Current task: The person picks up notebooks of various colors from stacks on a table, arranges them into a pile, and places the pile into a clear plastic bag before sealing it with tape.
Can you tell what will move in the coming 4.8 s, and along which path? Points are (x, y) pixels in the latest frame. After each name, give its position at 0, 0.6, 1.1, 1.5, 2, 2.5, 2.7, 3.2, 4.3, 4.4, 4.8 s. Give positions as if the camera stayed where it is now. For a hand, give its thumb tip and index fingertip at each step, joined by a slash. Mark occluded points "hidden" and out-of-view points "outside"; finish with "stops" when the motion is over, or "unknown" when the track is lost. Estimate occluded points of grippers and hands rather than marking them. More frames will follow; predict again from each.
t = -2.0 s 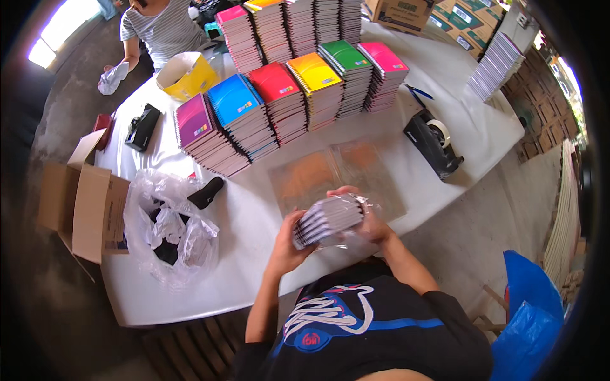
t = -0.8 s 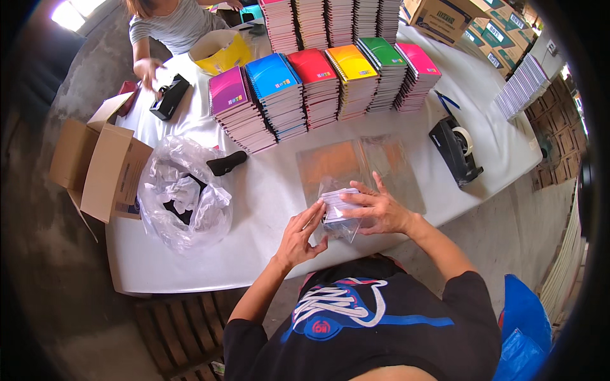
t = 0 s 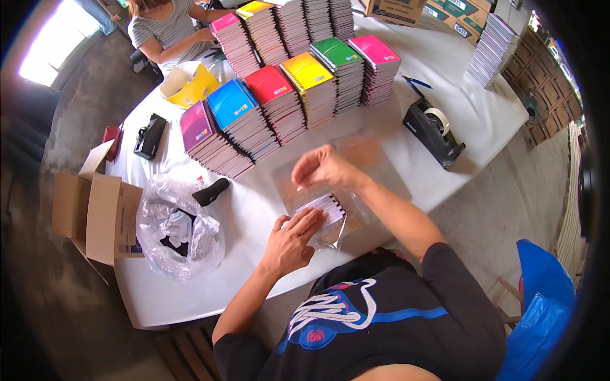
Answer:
left hand: (305, 250)/(325, 216) (302, 260)/(326, 221) (300, 263)/(329, 220) (305, 262)/(336, 222) (328, 241)/(332, 220) (330, 212)/(319, 209) (324, 207)/(306, 197) (335, 219)/(297, 193) (322, 200)/(321, 202) (320, 204)/(319, 203) (316, 212)/(317, 210)
right hand: (304, 173)/(298, 168) (450, 145)/(452, 151) (462, 155)/(461, 156) (337, 208)/(315, 162) (336, 224)/(325, 218) (333, 227)/(330, 166) (326, 222)/(321, 167) (338, 197)/(322, 189) (330, 204)/(327, 197) (330, 203)/(327, 196) (325, 207)/(322, 201)

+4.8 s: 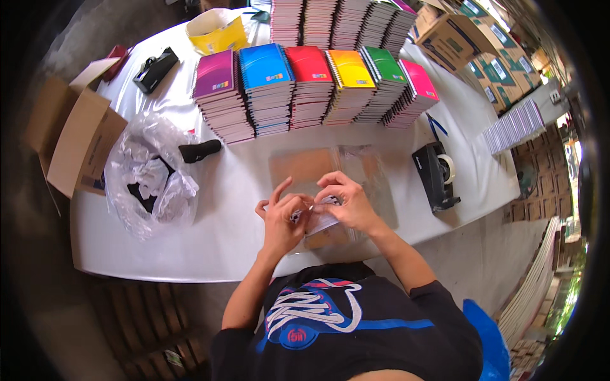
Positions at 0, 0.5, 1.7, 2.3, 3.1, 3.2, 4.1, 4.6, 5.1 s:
plastic-wrapped notebook bundle with purple cover: (319, 217) (309, 220) (304, 215) (319, 215) (319, 219) (332, 221) (460, 180) (468, 178) (468, 178)
left hand: (306, 211)/(308, 210) (308, 233)/(316, 219) (302, 233)/(309, 217) (312, 234)/(309, 211) (321, 240)/(326, 212) (331, 267)/(357, 253) (475, 305)/(485, 266) (443, 341)/(480, 288) (206, 354)/(319, 316)
right hand: (318, 209)/(318, 202) (328, 226)/(320, 218) (454, 214)/(453, 216) (337, 222)/(326, 235) (335, 234)/(326, 244) (371, 230)/(345, 224) (470, 178)/(469, 168) (414, 139)/(405, 110) (273, 97)/(259, 69)

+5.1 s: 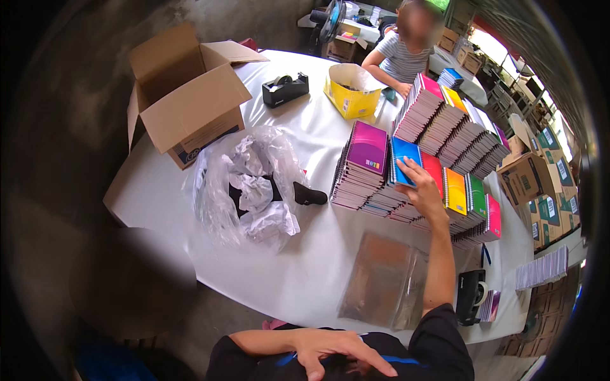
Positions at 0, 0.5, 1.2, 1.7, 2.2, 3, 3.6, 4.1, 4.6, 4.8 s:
bunch of spiral notebooks with blue cover: (406, 162) (414, 156) (381, 260) (404, 268) (423, 260) (422, 268) (419, 272) (405, 268) (352, 261) (354, 256)
green spiral notebooks: (476, 195) (476, 195) (476, 195) (470, 192) (455, 228) (417, 270) (414, 273) hidden hidden hidden
pink spiral notebooks: (494, 216) (494, 216) (494, 216) (494, 216) (494, 216) (488, 218) (493, 218) (403, 268) (349, 262) (352, 258)
left hand: outside/(389, 371) outside (368, 258)/(376, 252) (388, 259)/(398, 259) (403, 252)/(419, 249) (407, 281)/(418, 266) (407, 281)/(417, 267) (386, 272)/(401, 258) (339, 274)/(351, 253) (340, 267)/(353, 247)
right hand: (398, 190)/(399, 161) (413, 173)/(418, 155) (415, 274)/(424, 235) (474, 213)/(471, 197) (452, 264)/(460, 242) (490, 240)/(491, 219) (497, 232)/(501, 220) (404, 303)/(406, 277) (400, 191)/(401, 164) (404, 186)/(403, 165)

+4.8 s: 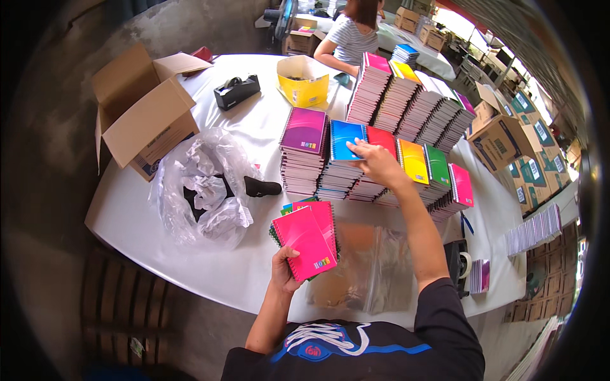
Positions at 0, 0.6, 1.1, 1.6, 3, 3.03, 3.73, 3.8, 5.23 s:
bunch of spiral notebooks with blue cover: (305, 240) (314, 232) (301, 245) (288, 241) (373, 276) (373, 277) (368, 275) stops
pink spiral notebooks: (305, 242) (313, 232) hidden hidden hidden hidden hidden hidden hidden
blue spiral notebooks: (348, 141) (334, 184) (300, 248) (285, 244) hidden hidden hidden hidden hidden
left hand: (294, 253)/(307, 231) (295, 234)/(319, 219) (283, 249)/(309, 230) (270, 245)/(293, 227) (364, 295)/(354, 250) (366, 299)/(352, 251) (372, 296)/(357, 258) (373, 296)/(360, 259) (369, 290)/(358, 259)
right hand: (354, 163)/(350, 143) (357, 210)/(353, 190) (310, 172)/(312, 140) (314, 138)/(313, 126) (366, 299)/(390, 256) (366, 301)/(392, 255) (363, 295)/(380, 261) (363, 294)/(382, 261) (378, 297)/(402, 269)

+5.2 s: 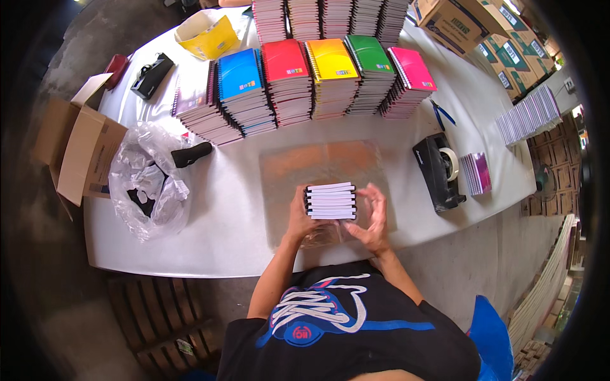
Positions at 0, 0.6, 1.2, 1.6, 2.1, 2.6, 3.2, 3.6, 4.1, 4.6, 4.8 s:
bunch of spiral notebooks with blue cover: (331, 202) (331, 200) (333, 198) (330, 191) (331, 188) (321, 185) (319, 179) (323, 187) stops
clear plastic wrapping sheet: hidden hidden hidden (325, 196) (325, 196) (325, 196) (326, 195) (328, 193) (329, 200) (338, 197) (337, 198)
left hand: (338, 219)/(315, 188) (330, 232)/(307, 208) (319, 215)/(309, 184) (315, 189)/(292, 164) (299, 212)/(286, 188) (299, 210)/(286, 175) (333, 213)/(304, 156) (306, 164)/(292, 137) (320, 207)/(320, 187) (328, 210)/(324, 187) (326, 209)/(323, 187)
right hand: (344, 228)/(367, 187) (335, 219)/(347, 183) (332, 215)/(341, 184) (336, 202)/(337, 175) (336, 193)/(335, 185) (325, 192)/(326, 181) (319, 184)/(344, 160) (323, 190)/(344, 167) (324, 192)/(345, 167) (353, 217)/(368, 198) (365, 197)/(392, 181)

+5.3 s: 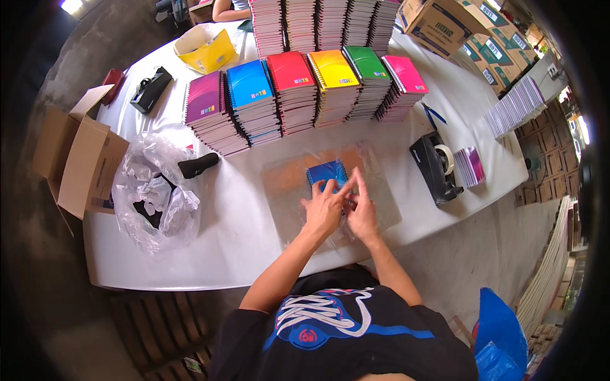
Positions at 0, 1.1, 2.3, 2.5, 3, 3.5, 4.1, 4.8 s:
left hand: (338, 209)/(349, 185) (337, 211)/(326, 182) (332, 200)/(324, 174) (326, 202)/(318, 176) (321, 202)/(315, 177) (331, 201)/(323, 175) (326, 202)/(318, 176) (333, 204)/(326, 174)
right hand: (345, 201)/(358, 169) (348, 192)/(335, 182) (371, 249)/(355, 215) (454, 179)/(459, 175) (452, 204)/(450, 205) (463, 200)/(460, 203) (468, 203)/(473, 205) (322, 193)/(321, 146)

